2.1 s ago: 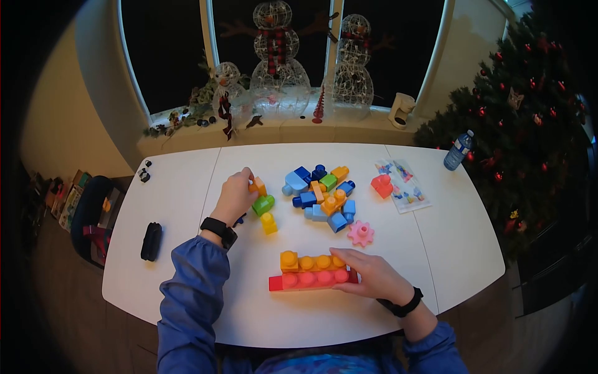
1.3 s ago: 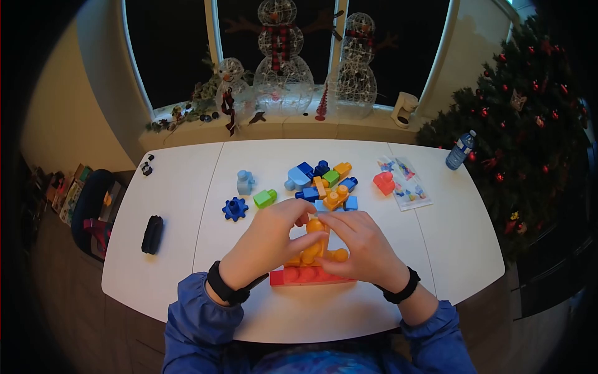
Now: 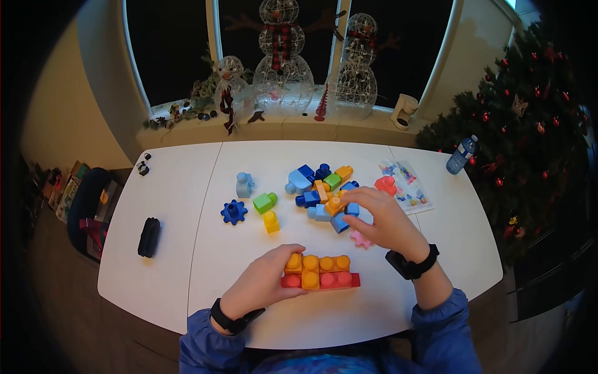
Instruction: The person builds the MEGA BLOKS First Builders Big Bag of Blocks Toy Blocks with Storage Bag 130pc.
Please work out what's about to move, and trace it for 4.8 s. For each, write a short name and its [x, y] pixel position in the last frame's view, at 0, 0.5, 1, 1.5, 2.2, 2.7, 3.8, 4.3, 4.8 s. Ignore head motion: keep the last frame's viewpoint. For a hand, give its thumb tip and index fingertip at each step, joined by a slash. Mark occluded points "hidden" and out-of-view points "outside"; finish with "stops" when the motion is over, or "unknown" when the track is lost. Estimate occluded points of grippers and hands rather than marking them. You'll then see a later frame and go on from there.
orange two-stud block: [335, 203] [338, 199] [332, 267] stops
orange single-stud block: [344, 173] [344, 173] [344, 173] [344, 173] [343, 171] [356, 176] [348, 256] stops
right hand: [342, 227]/[343, 204] [330, 213]/[339, 189] [335, 288]/[326, 251] [330, 288]/[322, 253] [352, 172]/[343, 167] [357, 186]/[358, 170] [323, 198]/[332, 190] [316, 195]/[332, 193] [316, 193]/[329, 190]

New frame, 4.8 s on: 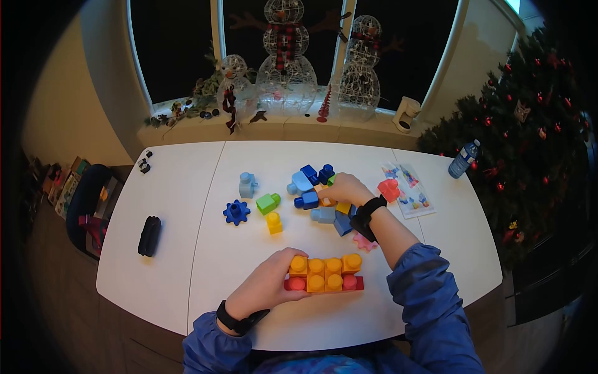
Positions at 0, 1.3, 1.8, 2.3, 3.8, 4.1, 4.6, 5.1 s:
orange two-stud block: [323, 194] [323, 260] [327, 260] [328, 255] stops
light blue axle block: [248, 185] [248, 185] [248, 185] [248, 185] [312, 272] stops
left hand: [307, 295]/[304, 257] [308, 291]/[304, 252] [301, 292]/[300, 243] [267, 206]/[255, 177] [291, 285]/[311, 268] [298, 286]/[297, 266] stops
right hand: [318, 198]/[332, 195] [333, 270]/[323, 248] [358, 268]/[359, 250] [357, 262]/[358, 246] [356, 262]/[357, 247] [352, 240]/[352, 221] [308, 192]/[308, 180] [371, 164]/[377, 157]

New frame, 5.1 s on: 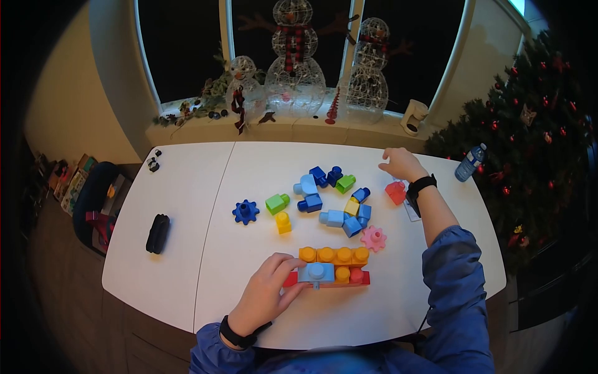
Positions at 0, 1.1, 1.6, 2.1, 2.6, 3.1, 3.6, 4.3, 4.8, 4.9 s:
coral pink axle block: [396, 193] [353, 273] stops
yellow single-stud block: [282, 223] [282, 223] [282, 223] [282, 223] [284, 223] [308, 249] stops
left hand: [305, 284]/[302, 264] [306, 287]/[314, 269] [309, 286]/[315, 268] [305, 282]/[308, 263] [283, 233]/[277, 212] [301, 262]/[306, 234] [303, 265]/[309, 239] [309, 277]/[308, 234] [319, 283]/[309, 237] [319, 283]/[310, 238]
right hand: [379, 168]/[385, 161] [361, 283]/[365, 263] [355, 284]/[359, 265] [358, 279]/[358, 263] [359, 279]/[359, 264] [359, 279]/[359, 264] [359, 279]/[359, 264] [377, 221]/[372, 210] [370, 201]/[362, 190] [372, 200]/[364, 187]

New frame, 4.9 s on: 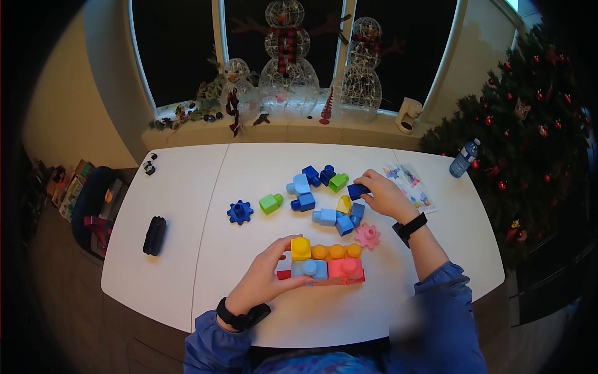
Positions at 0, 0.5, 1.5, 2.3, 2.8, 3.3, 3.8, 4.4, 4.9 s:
dark blue single-stud block: [358, 191] [321, 247] [320, 247] [322, 247] stops
dark blue single-stud block: [304, 203] [304, 203] [303, 205] [339, 245] [342, 246] stops
yellow single-stud block: [344, 205] [344, 205] [344, 205] [344, 205] [344, 205] [344, 205] [344, 205] [346, 199] [362, 205]
right hand: [363, 198]/[355, 186] [326, 258]/[320, 238] [309, 210]/[301, 199] [350, 252]/[343, 241] [335, 184]/[332, 172] [328, 173]/[327, 166] [335, 187]/[346, 176] [342, 209]/[347, 195] [359, 211]/[361, 193]

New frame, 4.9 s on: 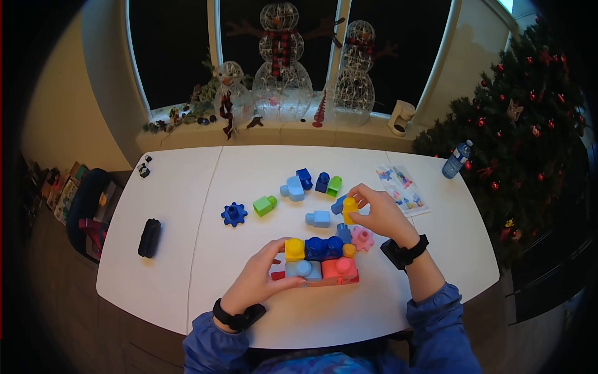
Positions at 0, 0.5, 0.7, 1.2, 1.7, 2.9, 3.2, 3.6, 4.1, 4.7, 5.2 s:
red and orange block assembly: [320, 263] [321, 261] [322, 261] [322, 258] [322, 256] [319, 247] stops
light blue axle block: [304, 270] [304, 269] [304, 268] [305, 266] [304, 265] [303, 255] stops
coral pink axle block: [339, 268] [340, 267] [340, 267] [341, 264] [341, 262] [338, 254] stops
dark blue single-stud block: [314, 249] [314, 247] [315, 247] [316, 244] [314, 241] [315, 233] [315, 233] [314, 232] [315, 232] [314, 237] [314, 240]
dark blue single-stud block: [334, 247] [334, 246] [334, 246] [334, 242] [333, 240] [333, 233] stops
yellow single-stud block: [350, 210] [358, 227] [353, 244] [354, 241] [354, 238] [351, 231] stops
green single-stud block: [264, 205] [264, 205] [264, 205] [264, 205] [270, 200] [296, 224] stops
dark blue single-stud block: [322, 182] [322, 182] [322, 182] [322, 182] [322, 182] [322, 182] [322, 182] [322, 182] [322, 172] [315, 222] [316, 225]
left hand: [304, 282]/[292, 238] [304, 281]/[292, 238] [306, 281]/[292, 237] [306, 279]/[293, 235] [268, 206]/[266, 192] [286, 238]/[291, 214] [292, 242]/[292, 216] [304, 259]/[291, 213] [306, 263]/[293, 218] [307, 264]/[296, 224] [306, 264]/[296, 225]
right hand: [349, 216]/[351, 198] [362, 235]/[362, 213] [357, 255]/[358, 238] [355, 251]/[355, 234] [355, 249]/[355, 232] [353, 244]/[353, 227] [352, 243]/[354, 225] [340, 191]/[339, 172] [324, 175]/[323, 163] [323, 231]/[320, 216] [321, 181]/[313, 164]

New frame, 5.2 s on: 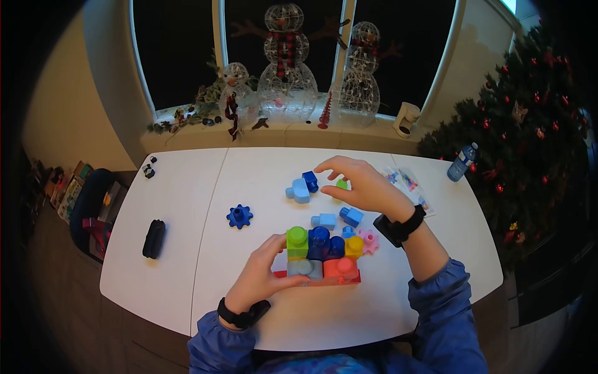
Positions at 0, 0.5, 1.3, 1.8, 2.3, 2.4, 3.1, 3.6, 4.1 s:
dark blue single-stud block: [310, 181] [310, 187] [351, 218] [339, 236] stops
green single-stud block: [341, 187] [341, 187] [341, 187] [341, 187] [339, 189] [339, 188] [364, 225] [358, 236] [357, 235]
right hand: [325, 194]/[317, 177] [316, 194]/[308, 182] [349, 234]/[350, 195] [336, 251]/[341, 227] [331, 186]/[345, 176] [331, 186]/[345, 176] [368, 235]/[371, 205] [359, 248]/[364, 221] [357, 249]/[360, 223]

